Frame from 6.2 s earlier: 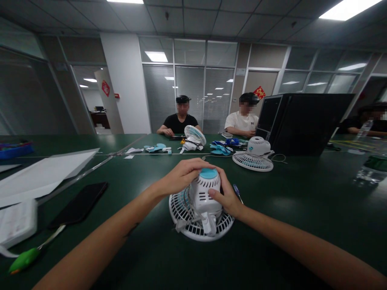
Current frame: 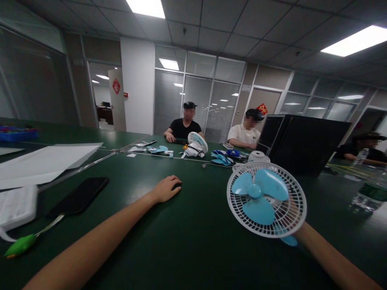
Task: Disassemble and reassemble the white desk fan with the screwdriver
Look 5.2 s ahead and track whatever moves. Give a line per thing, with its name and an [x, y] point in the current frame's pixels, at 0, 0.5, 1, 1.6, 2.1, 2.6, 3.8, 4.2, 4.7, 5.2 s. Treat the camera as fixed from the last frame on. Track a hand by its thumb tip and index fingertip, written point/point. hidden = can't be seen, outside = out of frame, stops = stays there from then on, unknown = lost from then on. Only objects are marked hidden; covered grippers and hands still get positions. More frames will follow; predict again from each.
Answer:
white desk fan with blue blades: hidden [263, 196] [247, 203] [196, 210] [200, 211] stops
screwdriver with translucent blue handle: [250, 211] [250, 211] [250, 211] [250, 211] [250, 211] [250, 211] [250, 211] [250, 211] [250, 211] [245, 201]
left hand: [181, 188]/[182, 184] [181, 188]/[182, 184] [181, 186]/[183, 184] [184, 162]/[191, 164] [210, 190]/[206, 173] [208, 189]/[203, 172] [214, 189]/[205, 172] stops

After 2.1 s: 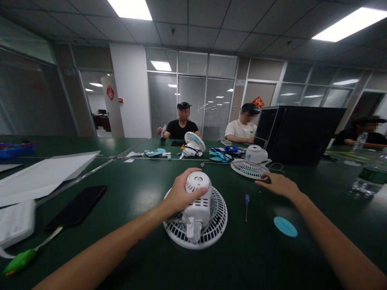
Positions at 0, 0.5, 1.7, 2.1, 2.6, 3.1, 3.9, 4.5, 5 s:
screwdriver with translucent blue handle: [247, 205] [247, 205] [247, 205] [247, 205] [247, 205] [242, 198] [190, 159] [191, 164] [190, 163]
right hand: [255, 181]/[260, 180] [261, 194]/[258, 194] [200, 180]/[197, 183] [203, 184]/[202, 189] [243, 187]/[242, 186] [240, 198]/[249, 206] [204, 153]/[207, 143] [208, 157]/[210, 149] [207, 158]/[208, 150]

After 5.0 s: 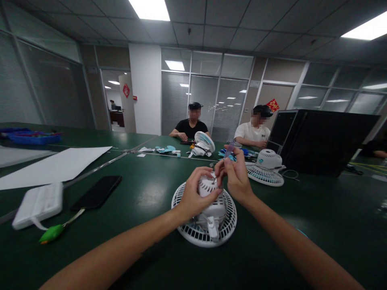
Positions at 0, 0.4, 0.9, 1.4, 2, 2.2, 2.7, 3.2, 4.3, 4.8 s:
screwdriver with translucent blue handle: [226, 157] [228, 158] [229, 157] [227, 157] [228, 153] [223, 155] [245, 156] stops
left hand: [220, 190]/[213, 179] [219, 190]/[213, 186] [219, 190]/[214, 186] [219, 190]/[213, 186] [218, 178]/[214, 186] [218, 179]/[214, 187] [221, 188]/[219, 184] [220, 189]/[218, 185] [219, 188]/[216, 185] [219, 189]/[214, 183]
right hand: [223, 157]/[224, 150] [226, 155]/[227, 149] [225, 155]/[226, 149] [222, 158]/[224, 150] [213, 160]/[215, 158] [226, 151]/[220, 126] [220, 157]/[220, 148] [227, 153]/[227, 146] [225, 155]/[224, 147] [226, 154]/[227, 146]

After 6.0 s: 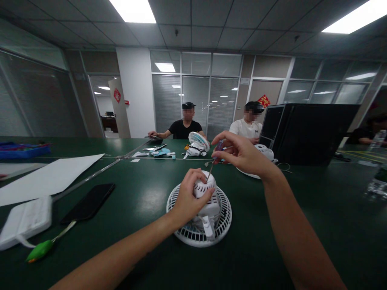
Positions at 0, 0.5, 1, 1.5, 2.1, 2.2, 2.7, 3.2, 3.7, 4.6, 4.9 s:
screwdriver with translucent blue handle: [216, 155] [216, 156] [215, 156] [208, 159] [212, 160] [211, 160] [216, 162] [213, 162] stops
left hand: [211, 188]/[206, 185] [211, 188]/[206, 185] [211, 188]/[206, 184] [210, 187]/[205, 178] [209, 176]/[208, 180] [212, 173]/[210, 178] [208, 176]/[208, 181] stops
right hand: [212, 155]/[213, 147] [212, 154]/[214, 146] [212, 154]/[213, 147] [207, 146]/[193, 137] [203, 149]/[205, 149] [199, 150]/[206, 150] [207, 153]/[217, 152] [205, 153]/[209, 147] [208, 151]/[202, 148] [209, 149]/[200, 145] [207, 151]/[201, 148]

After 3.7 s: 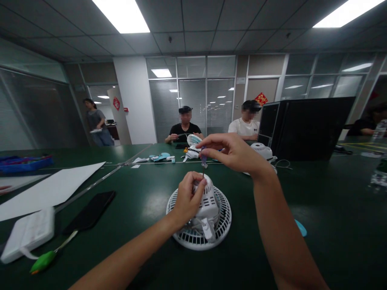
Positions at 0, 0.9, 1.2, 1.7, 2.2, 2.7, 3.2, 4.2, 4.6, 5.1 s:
screwdriver with translucent blue handle: [204, 163] [205, 162] [206, 161] [206, 162] [206, 161] [205, 161] [205, 161] [221, 146] [253, 202] [254, 219]
right hand: [200, 153]/[195, 151] [202, 152]/[193, 148] [200, 154]/[195, 151] [202, 152]/[192, 145] [202, 151]/[192, 142] [202, 152]/[192, 144] [202, 153]/[194, 145] [219, 134]/[216, 131] [234, 180]/[228, 176] [251, 204]/[247, 191]

